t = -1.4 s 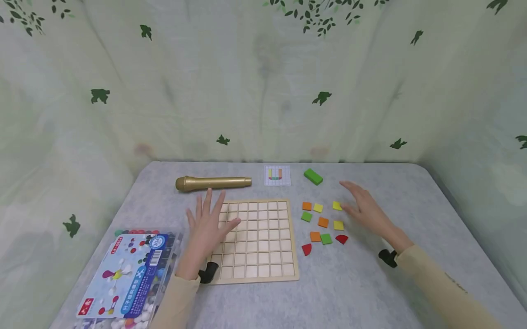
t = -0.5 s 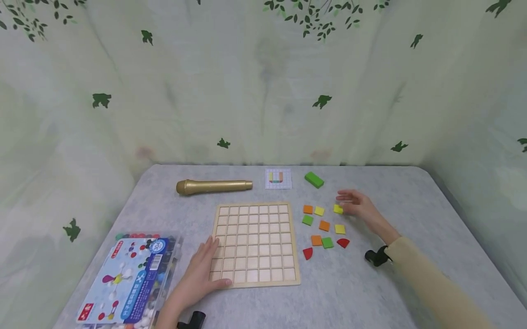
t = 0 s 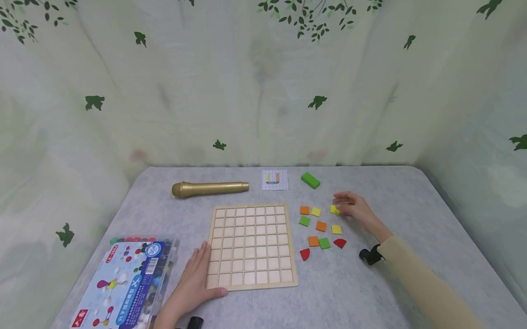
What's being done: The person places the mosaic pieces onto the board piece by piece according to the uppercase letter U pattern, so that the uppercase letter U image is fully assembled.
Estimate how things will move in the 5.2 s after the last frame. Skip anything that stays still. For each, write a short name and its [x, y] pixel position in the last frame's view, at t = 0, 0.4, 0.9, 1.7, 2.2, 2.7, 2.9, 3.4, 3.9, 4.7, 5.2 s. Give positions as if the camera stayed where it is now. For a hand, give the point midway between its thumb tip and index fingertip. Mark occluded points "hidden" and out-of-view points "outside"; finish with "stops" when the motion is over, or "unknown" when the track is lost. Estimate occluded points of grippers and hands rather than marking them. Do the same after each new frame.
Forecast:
yellow square tile: [334, 209] [334, 209] [334, 211] [295, 210] [257, 215] [233, 217] [230, 220] stops
right hand: [327, 200] [328, 205] [326, 209] [286, 206] [249, 211] [226, 214] [223, 216] [223, 218] [225, 214] [293, 194] [312, 202]

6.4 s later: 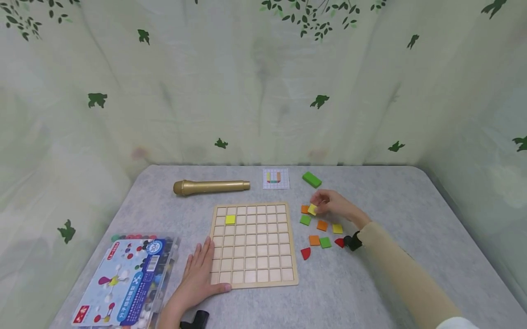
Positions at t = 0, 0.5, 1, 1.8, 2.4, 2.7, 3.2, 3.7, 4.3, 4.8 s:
yellow square tile: [312, 209] [273, 215] [239, 223] [230, 229] stops
right hand: [305, 207] [266, 212] [232, 220] [224, 225] [252, 211] [288, 204] [322, 207] [330, 214] [329, 220] [330, 226]

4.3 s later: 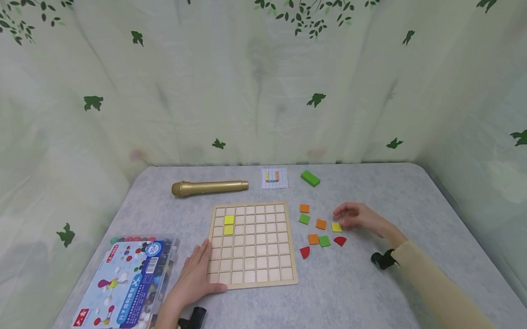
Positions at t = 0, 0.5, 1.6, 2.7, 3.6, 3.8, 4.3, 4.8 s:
yellow square tile: [336, 228] [337, 227] [266, 230] [227, 241] stops
right hand: [328, 218] [328, 225] [258, 228] [221, 236] [269, 217] [282, 217] [296, 242] [296, 251]

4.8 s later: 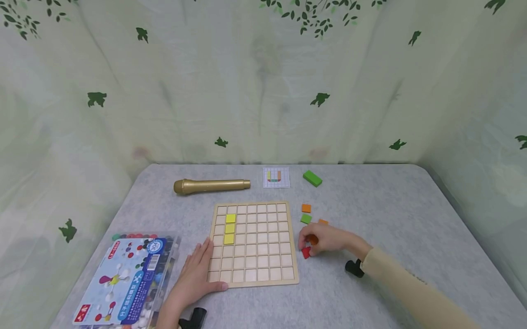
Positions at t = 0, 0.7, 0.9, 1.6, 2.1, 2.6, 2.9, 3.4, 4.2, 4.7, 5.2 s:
red quarter-circle tile: [306, 252] [304, 248] [297, 244] [251, 244] [229, 249] stops
right hand: [298, 251] [296, 245] [289, 241] [245, 240] [223, 246] [223, 248] [222, 249] [237, 237] [295, 211] [299, 217] [297, 220]

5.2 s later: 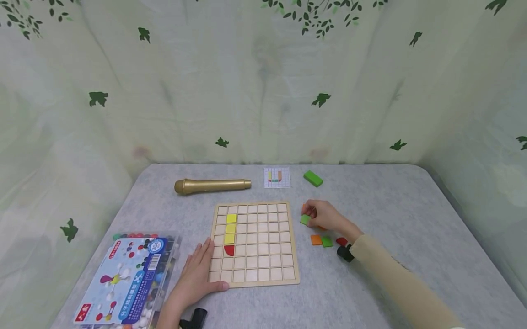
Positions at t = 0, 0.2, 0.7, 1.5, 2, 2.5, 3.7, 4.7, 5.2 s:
green square tile: [305, 219] [304, 221] [289, 225] [247, 243] [243, 244] stops
right hand: [298, 220] [297, 219] [281, 221] [241, 239] [237, 239] [236, 239] [258, 214] [317, 228] [319, 238]

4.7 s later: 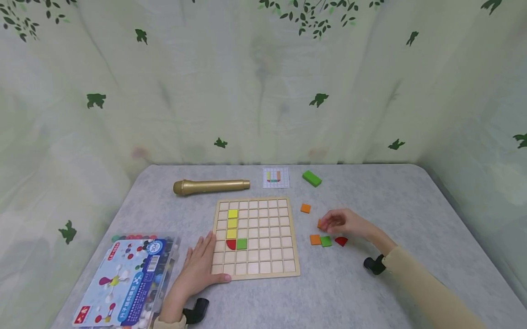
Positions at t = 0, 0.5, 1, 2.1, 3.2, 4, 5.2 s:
green square tile: [326, 241] [325, 241] [326, 241] [264, 241] [253, 243] stops
right hand: [316, 228] [318, 237] [319, 239] [256, 236] [247, 239] [264, 229] [333, 239]

